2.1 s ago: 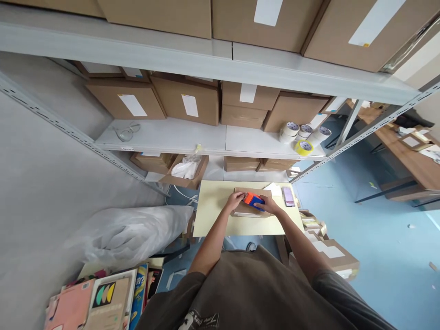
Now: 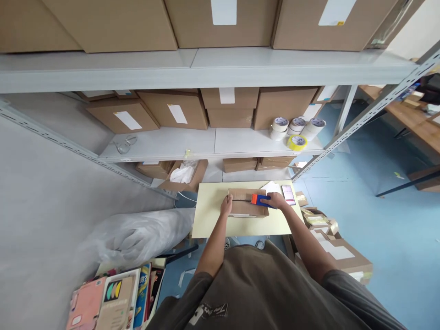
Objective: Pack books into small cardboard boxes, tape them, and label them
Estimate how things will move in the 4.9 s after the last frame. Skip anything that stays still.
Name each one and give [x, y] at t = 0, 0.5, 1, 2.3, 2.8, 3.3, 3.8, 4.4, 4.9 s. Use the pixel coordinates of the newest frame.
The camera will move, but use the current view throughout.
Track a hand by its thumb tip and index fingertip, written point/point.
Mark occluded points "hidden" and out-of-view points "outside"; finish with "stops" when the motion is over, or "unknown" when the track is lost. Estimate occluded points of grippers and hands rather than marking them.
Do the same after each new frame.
small cardboard box: [247, 203] [248, 203] [248, 202] [251, 202] [250, 202] [243, 202] [234, 200] [226, 202] [225, 203]
orange and blue tape dispenser: [261, 199] [261, 199] [262, 199] [287, 201] [291, 203] [278, 201] [251, 197] [240, 195] [236, 196]
left hand: [229, 196]/[230, 197] [233, 196]/[227, 192] [233, 191]/[230, 188] [235, 192]/[234, 188] [235, 192]/[234, 189] [226, 192]/[225, 189] [214, 194]/[213, 190] [220, 215]/[224, 185] [217, 215]/[223, 186]
right hand: [261, 200]/[267, 201] [261, 199]/[267, 199] [262, 199]/[266, 198] [286, 203]/[293, 203] [291, 204]/[296, 205] [278, 202]/[285, 204] [252, 198]/[259, 200] [240, 196]/[248, 197] [237, 197]/[244, 196]

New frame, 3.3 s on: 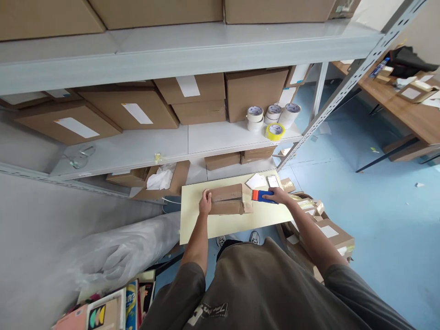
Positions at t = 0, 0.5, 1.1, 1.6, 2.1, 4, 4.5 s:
small cardboard box: [229, 200] [219, 200] [208, 205] [207, 206] [207, 206] [240, 197] [214, 202]
orange and blue tape dispenser: [262, 195] [232, 196] [219, 197] [215, 198] [209, 199] [271, 197] [207, 197]
left hand: [209, 193]/[208, 189] [196, 197]/[195, 192] [203, 220]/[204, 187] [199, 220]/[202, 189] [196, 219]/[199, 198] [227, 193]/[227, 192] [192, 195]/[196, 196]
right hand: [262, 197]/[269, 197] [235, 197]/[242, 197] [222, 197]/[230, 196] [218, 198]/[227, 196] [212, 199]/[221, 196] [270, 197]/[278, 197] [210, 197]/[219, 196]

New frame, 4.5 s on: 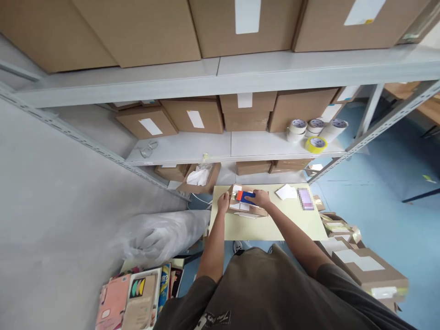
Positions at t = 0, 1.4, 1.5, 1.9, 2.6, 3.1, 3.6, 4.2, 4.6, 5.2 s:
small cardboard box: [246, 204] [255, 199] [252, 200] [249, 200] [273, 202] [273, 202] [272, 201] [258, 190] [255, 199] [254, 199]
orange and blue tape dispenser: [245, 196] [276, 197] [267, 196] [254, 195] [315, 208] [292, 210] [297, 216] stops
left hand: [228, 192]/[230, 194] [237, 193]/[235, 196] [235, 191]/[234, 192] [239, 189]/[240, 194] [265, 192]/[262, 197] [264, 192]/[261, 197] [264, 192]/[260, 197] [252, 204]/[248, 199] [245, 212]/[240, 205] [281, 191]/[281, 187]
right hand: [246, 197]/[253, 197] [278, 198]/[285, 201] [267, 197]/[274, 198] [253, 196]/[261, 193] [313, 207]/[322, 208] [293, 209]/[296, 211] unknown

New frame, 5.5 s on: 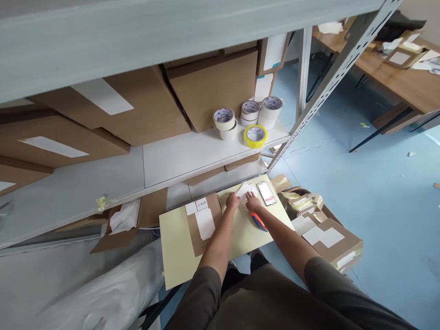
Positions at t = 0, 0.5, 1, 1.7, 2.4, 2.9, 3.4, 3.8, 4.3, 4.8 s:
single white label: hidden hidden [255, 196] [267, 194] [197, 231] [169, 236] [170, 239] [173, 240] [194, 255] [205, 251]
left hand: [239, 198]/[237, 194] [241, 196]/[240, 195] [245, 201]/[243, 197] [249, 195]/[247, 192] [204, 238]/[204, 233] [175, 251]/[180, 237] [178, 257]/[183, 241] [184, 257]/[186, 242] [195, 253]/[196, 245] [206, 256]/[209, 246]
right hand: [248, 204]/[245, 194] [247, 203]/[245, 194] [255, 196]/[258, 196] [271, 193]/[271, 191] [202, 228]/[200, 217] [190, 250]/[194, 247] [191, 255]/[198, 252] [194, 257]/[200, 253] [197, 261]/[201, 257] [207, 258]/[209, 254]

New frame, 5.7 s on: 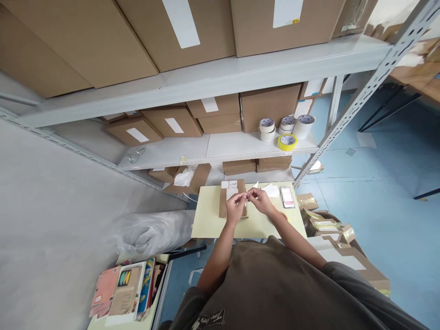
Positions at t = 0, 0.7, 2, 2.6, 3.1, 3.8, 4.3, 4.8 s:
small cardboard box: [232, 198] [232, 198] [232, 198] [232, 198] [232, 198] [233, 198] [222, 199] [213, 199]
single white label: [245, 195] [245, 192] [155, 210] [222, 196] [238, 201] [238, 204] [224, 204] hidden
left hand: [246, 195]/[246, 194] [247, 192]/[248, 192] [153, 210]/[161, 210] [220, 205]/[219, 201] [234, 209]/[230, 209] [238, 208]/[238, 201] [223, 205]/[223, 198] unknown

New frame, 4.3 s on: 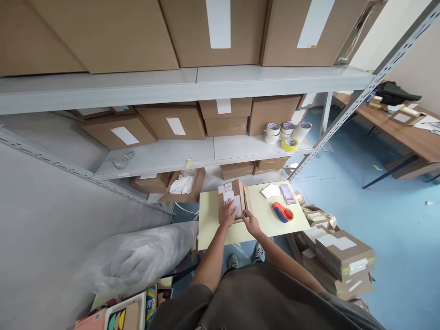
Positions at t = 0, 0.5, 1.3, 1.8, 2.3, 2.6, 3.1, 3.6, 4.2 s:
small cardboard box: [233, 202] [221, 203] [226, 203] [226, 202] [247, 196] [302, 209] [435, 323] [393, 303] [382, 287]
right hand: [242, 216]/[240, 212] [232, 216]/[234, 209] [231, 218]/[238, 214] [230, 219]/[236, 214] [253, 217]/[255, 208] [314, 237]/[312, 226] outside unknown

